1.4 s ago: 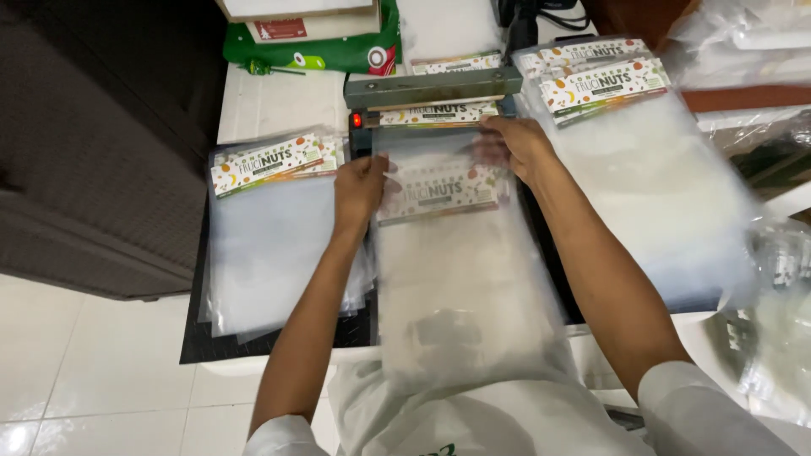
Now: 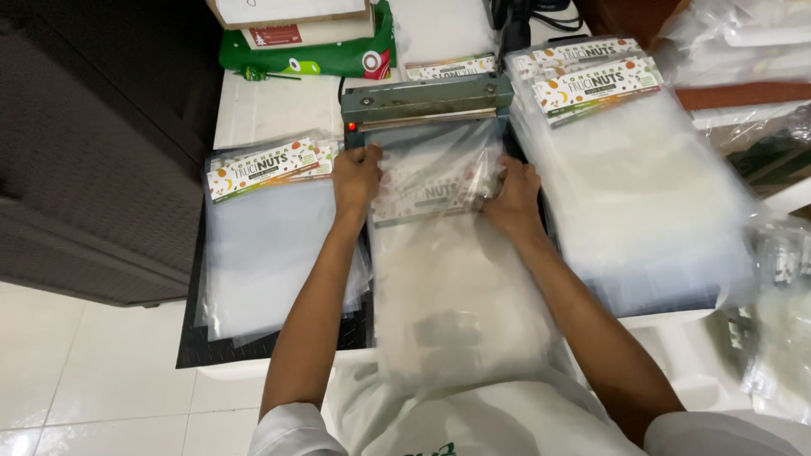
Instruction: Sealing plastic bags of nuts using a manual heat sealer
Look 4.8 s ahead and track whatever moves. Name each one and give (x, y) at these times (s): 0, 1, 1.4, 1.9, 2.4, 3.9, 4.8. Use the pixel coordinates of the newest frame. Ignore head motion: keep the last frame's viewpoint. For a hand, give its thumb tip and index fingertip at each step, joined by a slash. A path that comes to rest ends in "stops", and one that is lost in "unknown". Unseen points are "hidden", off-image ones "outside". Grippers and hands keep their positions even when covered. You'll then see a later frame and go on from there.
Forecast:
clear FruciNuts bag: (456, 228) (282, 236) (282, 236) (282, 236) (282, 236) hidden hidden
clear FruciNuts bag: (456, 276) (470, 249) (452, 234) (454, 224) (455, 230) (281, 238) (281, 238)
left hand: (376, 148)/(385, 166) (306, 183)/(278, 178) (384, 181)/(388, 191) (381, 140)/(386, 155) (378, 140)/(381, 157) (374, 172)/(383, 189) (377, 136)/(382, 159)
right hand: (474, 202)/(501, 159) (497, 161)/(504, 157) (473, 129)/(477, 134) (479, 119)/(478, 124) (508, 159)/(492, 142) (472, 140)/(478, 143) (495, 125)/(487, 130)

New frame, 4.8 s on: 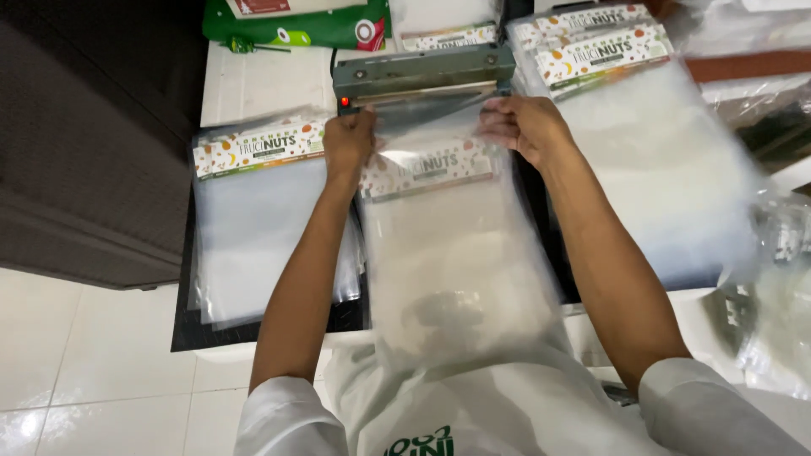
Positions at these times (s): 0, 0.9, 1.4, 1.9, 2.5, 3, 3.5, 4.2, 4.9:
clear FruciNuts bag: (450, 209) (453, 207) (287, 206) (275, 220) (275, 220) (275, 220) (275, 220) hidden hidden
clear FruciNuts bag: hidden (460, 250) (454, 243) (453, 213) (452, 206) (452, 213) (452, 211) (275, 216) (275, 216)
clear FruciNuts bag: hidden hidden hidden hidden hidden hidden (457, 253) (454, 232) (453, 219)
left hand: (371, 112)/(377, 137) (370, 124)/(379, 137) (230, 193)/(215, 208) (378, 149)/(383, 161) (368, 116)/(374, 126) (369, 119)/(378, 134) (370, 125)/(378, 137) (270, 176)/(228, 166) (385, 160)/(390, 180)
right hand: (496, 100)/(487, 106) (490, 174)/(512, 160) (508, 154)/(508, 149) (482, 104)/(483, 110) (494, 86)/(490, 95) (507, 132)/(491, 112) (488, 176)/(495, 169) (490, 143)/(491, 140) (490, 111)/(490, 110)

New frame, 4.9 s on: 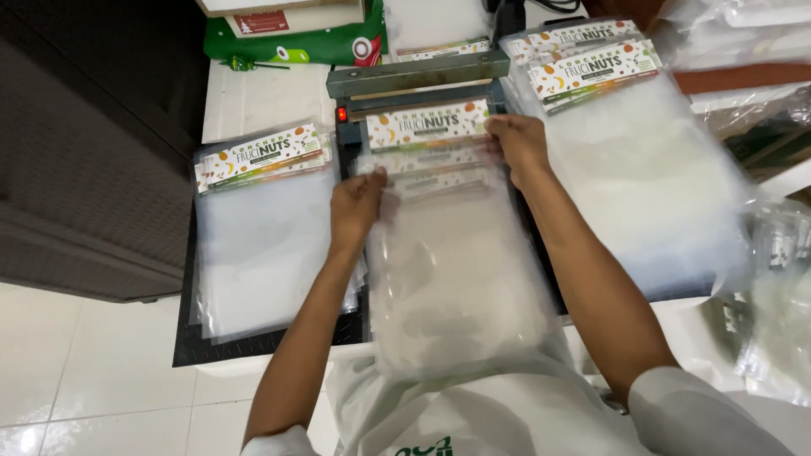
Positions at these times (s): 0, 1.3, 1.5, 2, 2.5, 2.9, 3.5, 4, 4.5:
clear FruciNuts bag: (450, 228) (446, 216) (445, 217) (290, 219) (276, 225) (276, 225) (276, 225) (276, 225) hidden
clear FruciNuts bag: hidden (453, 239) (453, 239) (458, 232) (447, 213) (449, 209) (449, 218) (448, 222) (281, 227)
clear FruciNuts bag: hidden hidden hidden hidden hidden hidden hidden (456, 252) (459, 232)
left hand: (382, 170)/(387, 190) (369, 126)/(373, 138) (366, 132)/(370, 143) (242, 200)/(217, 223) (367, 154)/(372, 165) (366, 126)/(372, 132) (367, 129)/(373, 135) (363, 137)/(369, 146) (234, 201)/(180, 195)
right hand: (484, 122)/(484, 121) (480, 169)/(501, 137) (487, 173)/(513, 140) (489, 156)/(497, 152) (477, 112)/(479, 120) (480, 103)/(476, 110) (482, 158)/(474, 143) (486, 181)/(498, 174) (483, 147)/(487, 145)

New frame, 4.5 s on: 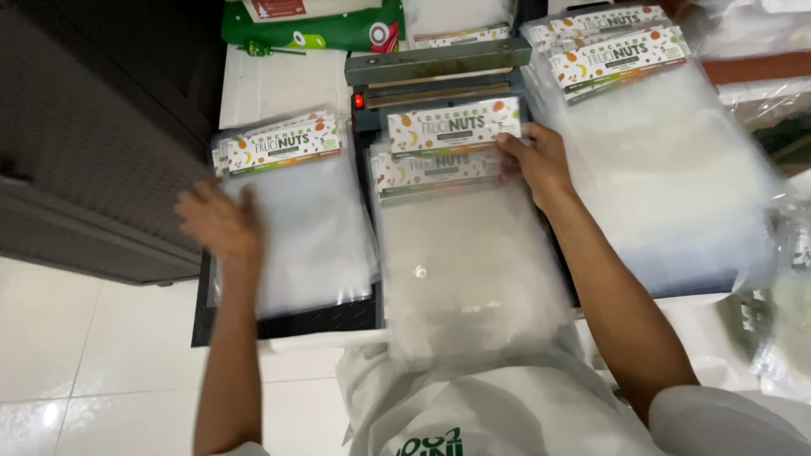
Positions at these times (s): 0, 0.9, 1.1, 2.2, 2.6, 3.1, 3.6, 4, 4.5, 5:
clear FruciNuts bag: (471, 222) (462, 204) (462, 210) (310, 203) (290, 215) (290, 215) (290, 215) (290, 215) (290, 215) hidden
clear FruciNuts bag: hidden hidden hidden (469, 239) (464, 217) (463, 209) (463, 211) (462, 210) (392, 196) (289, 216)
clear FruciNuts bag: hidden hidden hidden hidden hidden hidden hidden (463, 242) (478, 237) (467, 218)
left hand: (247, 188)/(195, 182) (385, 113)/(385, 144) (384, 119)/(391, 141) (257, 190)/(255, 197) (374, 162)/(379, 169) (383, 121)/(388, 135) (381, 119)/(387, 129) (381, 116)/(388, 127) (329, 166)/(338, 169) (335, 172)/(340, 173)
right hand: (497, 136)/(501, 134) (505, 99)/(494, 103) (521, 128)/(507, 113) (507, 163)/(526, 148) (482, 117)/(488, 110) (489, 101)/(491, 105) (525, 128)/(509, 111) (525, 132)/(514, 142) (492, 167)/(528, 161) (488, 127)/(496, 123)

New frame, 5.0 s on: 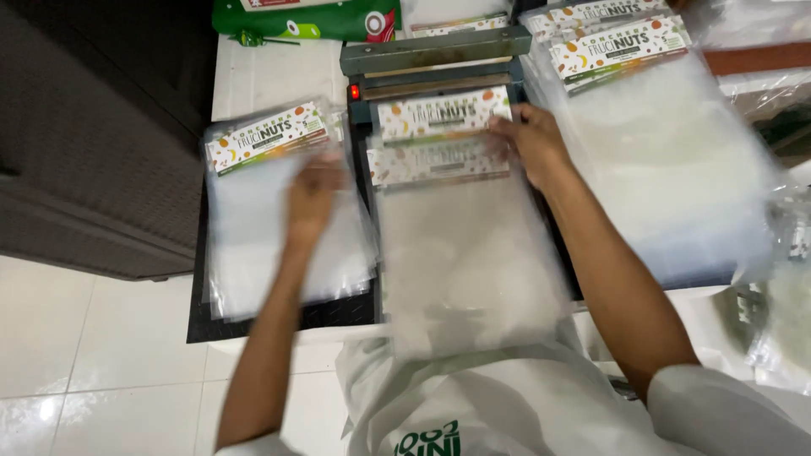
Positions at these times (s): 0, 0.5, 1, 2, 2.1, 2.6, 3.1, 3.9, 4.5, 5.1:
clear FruciNuts bag: (465, 213) (463, 200) (463, 200) (406, 194) (339, 191) (283, 205) (283, 205) (283, 205) hidden hidden
clear FruciNuts bag: hidden hidden hidden (458, 237) (456, 239) (457, 203) (462, 195) (462, 199) (296, 203) (285, 215)
clear FruciNuts bag: hidden hidden hidden hidden hidden hidden hidden (465, 238) (464, 230) (462, 197)
left hand: (331, 166)/(336, 167) (369, 117)/(376, 135) (371, 111)/(379, 123) (336, 138)/(332, 155) (289, 161)/(284, 174) (381, 149)/(384, 159) (389, 110)/(392, 123) (388, 110)/(391, 121) (249, 191)/(227, 201) (386, 129)/(394, 142)
right hand: (485, 119)/(494, 116) (493, 90)/(490, 97) (525, 106)/(504, 104) (492, 180)/(518, 159) (497, 172)/(513, 168) (494, 99)/(493, 102) (495, 77)/(493, 90) (476, 162)/(523, 127) (513, 165)/(513, 160) (495, 93)/(492, 102)

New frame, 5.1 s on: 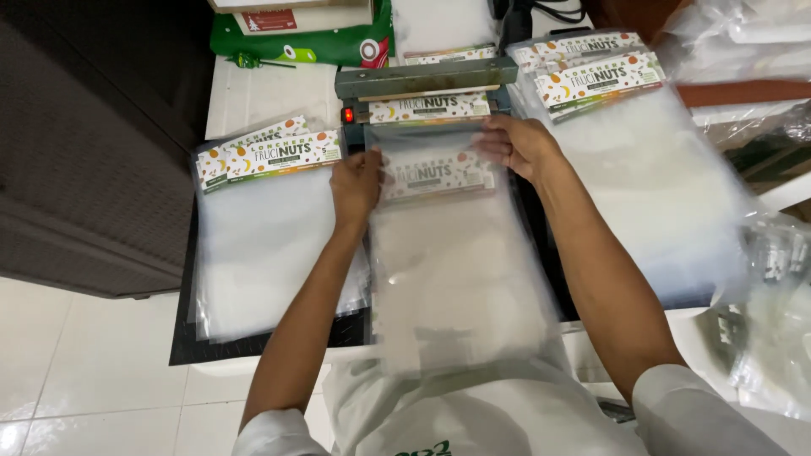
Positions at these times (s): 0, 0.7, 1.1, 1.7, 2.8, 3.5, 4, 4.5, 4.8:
clear FruciNuts bag: (452, 218) (451, 218) (450, 220) (335, 210) (278, 227) (278, 227) (278, 227) hidden hidden
clear FruciNuts bag: hidden hidden (456, 254) (471, 235) (452, 211) (455, 218) (452, 222) (291, 226) (281, 227)
clear FruciNuts bag: hidden hidden hidden hidden hidden hidden (458, 254) (464, 243) (456, 228)
left hand: (378, 150)/(386, 162) (371, 134)/(379, 148) (372, 132)/(379, 150) (274, 183)/(278, 190) (372, 137)/(380, 150) (370, 129)/(376, 140) (375, 141)/(381, 149) (231, 198)/(197, 208) (354, 154)/(375, 182)
right hand: (483, 118)/(481, 126) (502, 137)/(491, 124) (475, 187)/(498, 178) (501, 169)/(509, 167) (479, 106)/(477, 116) (504, 135)/(497, 129) (467, 191)/(503, 176) (490, 166)/(495, 166) (476, 129)/(481, 133)

